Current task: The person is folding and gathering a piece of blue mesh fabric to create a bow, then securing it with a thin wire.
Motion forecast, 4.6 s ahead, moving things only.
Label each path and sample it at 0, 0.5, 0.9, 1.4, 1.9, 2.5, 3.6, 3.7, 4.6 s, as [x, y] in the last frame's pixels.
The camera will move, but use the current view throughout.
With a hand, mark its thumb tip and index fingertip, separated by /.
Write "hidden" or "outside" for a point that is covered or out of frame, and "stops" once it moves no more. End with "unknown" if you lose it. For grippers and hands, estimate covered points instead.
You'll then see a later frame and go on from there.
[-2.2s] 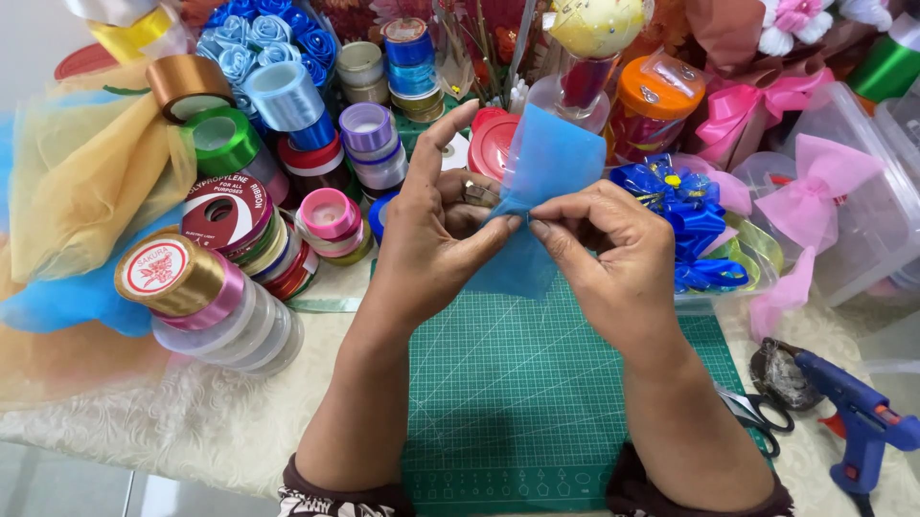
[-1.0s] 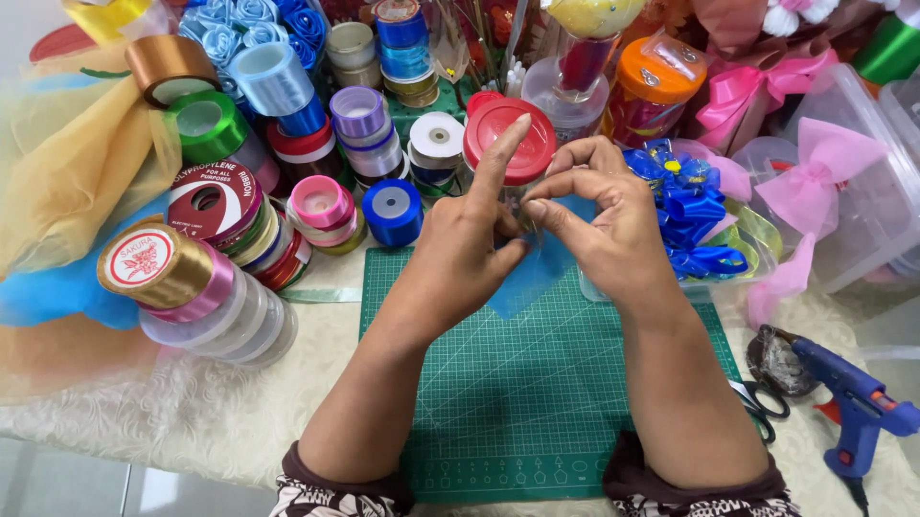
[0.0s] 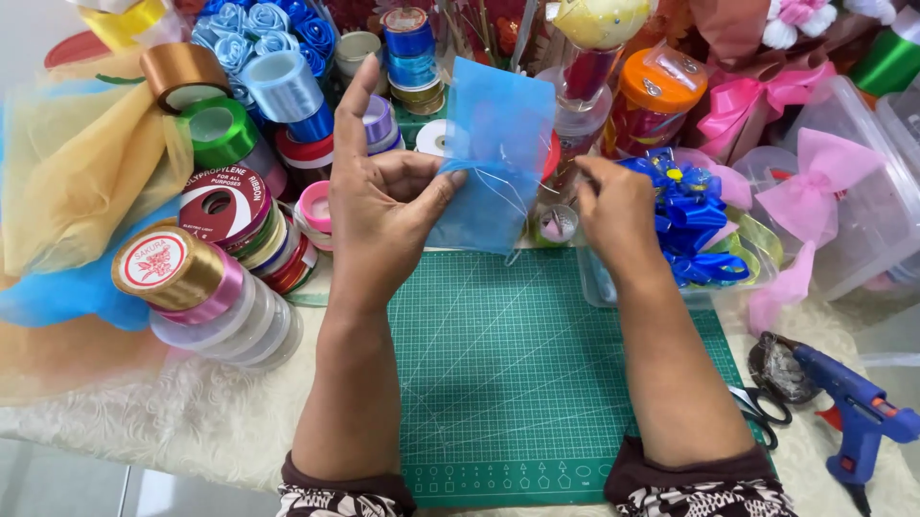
blue mesh fabric: [492, 161] [556, 188] [581, 193] [584, 196] [551, 175] [554, 177] [537, 208] [537, 209] [541, 218]
thin white wire: [500, 194] [557, 223] [582, 237] [586, 240] [546, 198] [542, 192] hidden hidden hidden
left hand: [466, 170]/[369, 68] [525, 200]/[462, 86] [538, 208]/[492, 99] [544, 206]/[494, 102] [524, 185]/[464, 92] [527, 188]/[472, 93] [526, 200]/[490, 154] [527, 203]/[491, 193] [534, 213]/[534, 185]
right hand: [583, 182]/[571, 160] [577, 196]/[575, 141] [558, 205]/[578, 152] [558, 204]/[580, 157] [568, 196]/[570, 183] [558, 194]/[548, 188] [559, 205]/[548, 200] [557, 207]/[547, 201] [563, 207]/[550, 209]

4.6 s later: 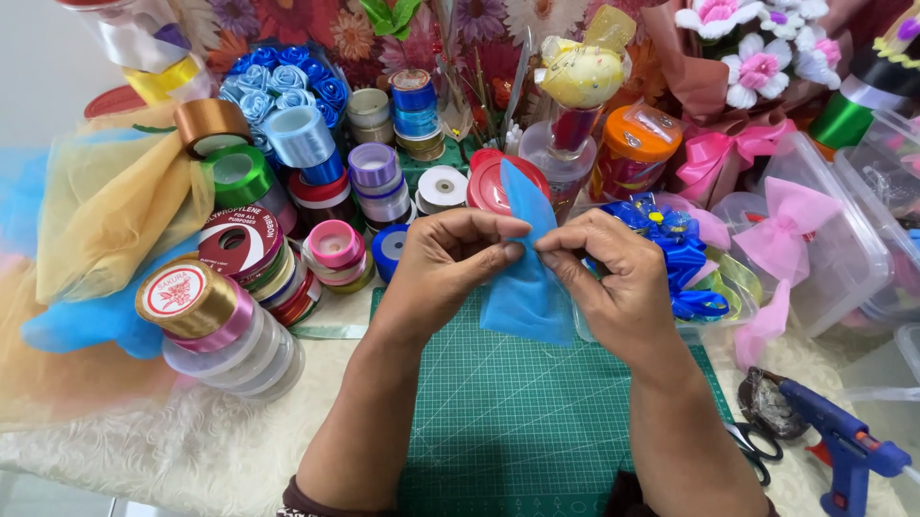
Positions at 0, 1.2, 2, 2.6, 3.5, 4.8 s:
blue mesh fabric: [528, 256] [520, 258] [524, 257] [532, 269] [529, 273] [604, 202]
thin white wire: hidden hidden hidden [561, 290] [557, 295] [587, 230]
left hand: [522, 252]/[522, 227] [509, 251]/[483, 166] [517, 252]/[494, 216] [510, 259]/[519, 239] [517, 260]/[523, 226] [528, 239]/[542, 218]
right hand: [546, 246]/[535, 248] [539, 244]/[528, 246] [539, 250]/[536, 251] [543, 246]/[537, 250] [544, 259]/[546, 243] [663, 203]/[697, 193]

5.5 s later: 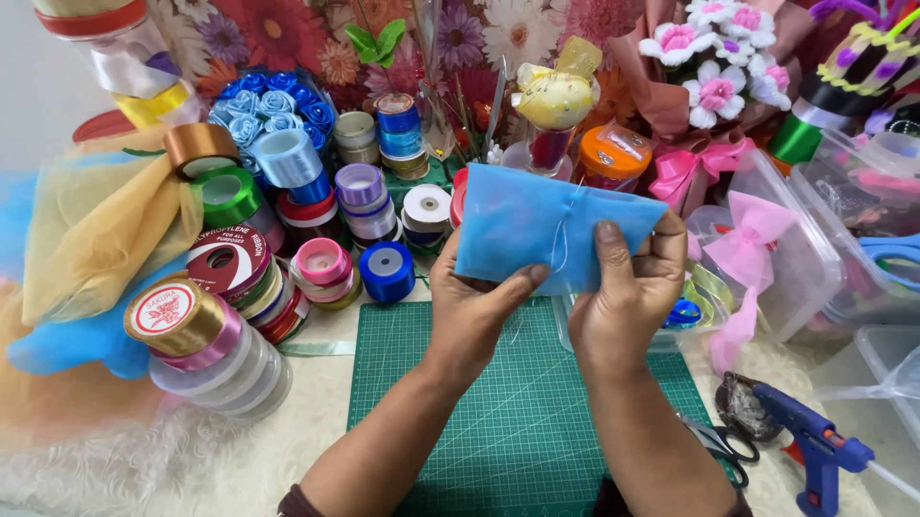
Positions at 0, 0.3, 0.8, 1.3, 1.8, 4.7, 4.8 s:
blue mesh fabric: [553, 230] [536, 228] [520, 240] [512, 250] [506, 252] [462, 273] [478, 266]
thin white wire: [561, 238] [542, 238] [548, 256] [535, 266] [560, 245] hidden hidden
left hand: [548, 269]/[513, 216] [533, 258]/[474, 194] [526, 268]/[474, 172] [504, 268]/[472, 176] [496, 269]/[455, 169] [448, 291]/[430, 179] [464, 284]/[438, 175]
right hand: [609, 221]/[644, 214] [600, 221]/[636, 205] [587, 224]/[589, 221] [576, 243]/[575, 251] [599, 216]/[593, 225] unknown

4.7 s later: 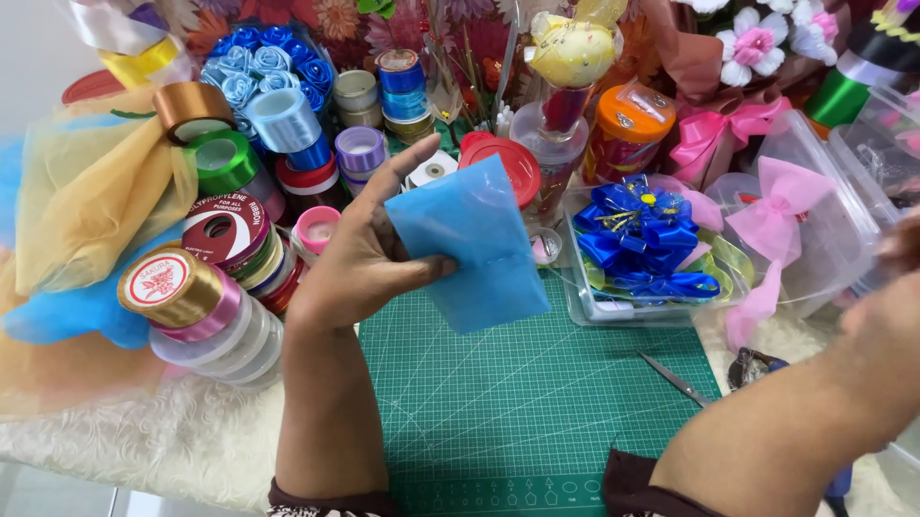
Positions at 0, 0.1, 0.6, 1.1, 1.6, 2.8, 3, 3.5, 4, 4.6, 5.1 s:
blue mesh fabric: [470, 244] [487, 237] [527, 291] [510, 306] [514, 187] [495, 221] [503, 222] [508, 225] [509, 233] [512, 214] [517, 218]
left hand: [454, 264]/[435, 140] [472, 255]/[444, 135] [488, 300]/[448, 153] [518, 275]/[517, 271] [456, 177]/[462, 181] [516, 237]/[500, 215] [517, 234]/[505, 216] [511, 228]/[508, 217] [520, 232]/[514, 209] [506, 215]/[496, 184] [514, 224]/[503, 198]

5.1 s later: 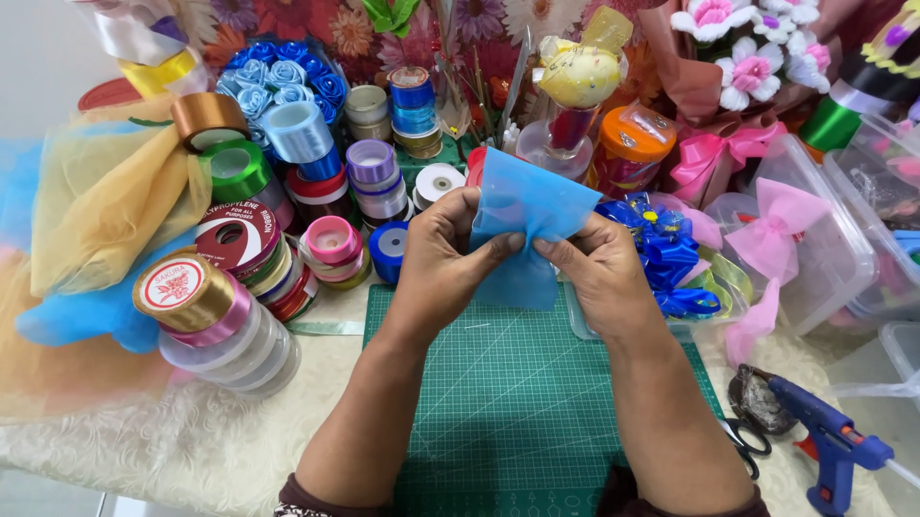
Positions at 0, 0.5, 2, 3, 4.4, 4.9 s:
thin white wire: hidden hidden [472, 188] [471, 182] [443, 174] [456, 179]
left hand: [525, 236]/[514, 210] [521, 234]/[506, 189] [503, 237]/[498, 184] [524, 238]/[487, 163] [517, 225]/[467, 144] [551, 243]/[476, 147]
right hand: [534, 235]/[527, 226] [534, 237]/[527, 227] [530, 250]/[528, 219] [522, 235]/[516, 224] [533, 234]/[527, 220] [544, 225]/[547, 232]

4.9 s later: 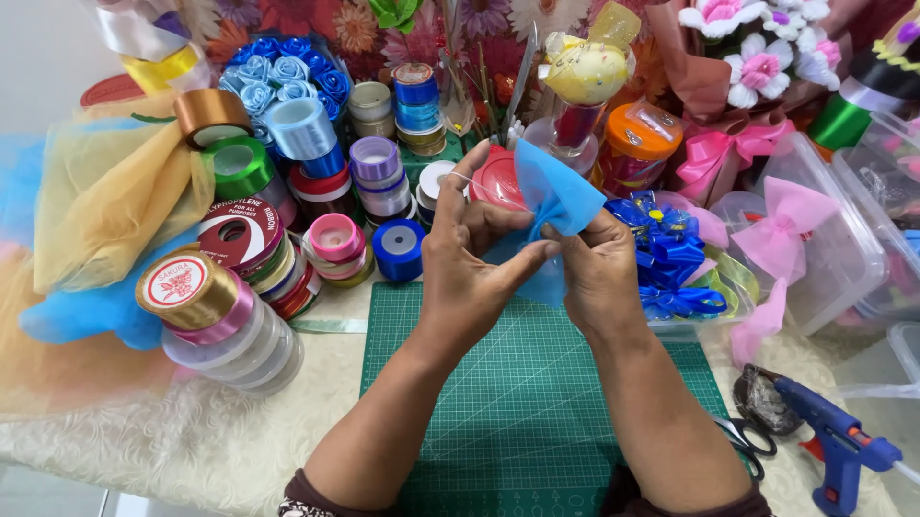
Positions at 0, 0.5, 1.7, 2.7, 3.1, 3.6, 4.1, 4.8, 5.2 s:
blue mesh fabric: [543, 223] [531, 233] [539, 271] [541, 264] [545, 261] [557, 263] [570, 239] [639, 319] [650, 340]
thin white wire: [461, 178] [454, 168] [515, 208] [541, 243] [544, 243] [545, 253] [529, 276] [605, 276] [619, 283]
left hand: [557, 243]/[482, 146] [519, 251]/[473, 136] [515, 280]/[546, 180] [524, 277]/[532, 246] [543, 279]/[547, 239] [534, 265]/[531, 259] [532, 252]/[535, 239] [602, 319]/[608, 311] [611, 336]/[611, 332]
right hand: [550, 224]/[553, 232] [532, 242]/[529, 234] [526, 278]/[538, 257] [536, 266]/[546, 255] [539, 264]/[551, 253] [544, 269]/[552, 258] [556, 288]/[544, 175] [606, 238]/[592, 235] [617, 238]/[608, 236]

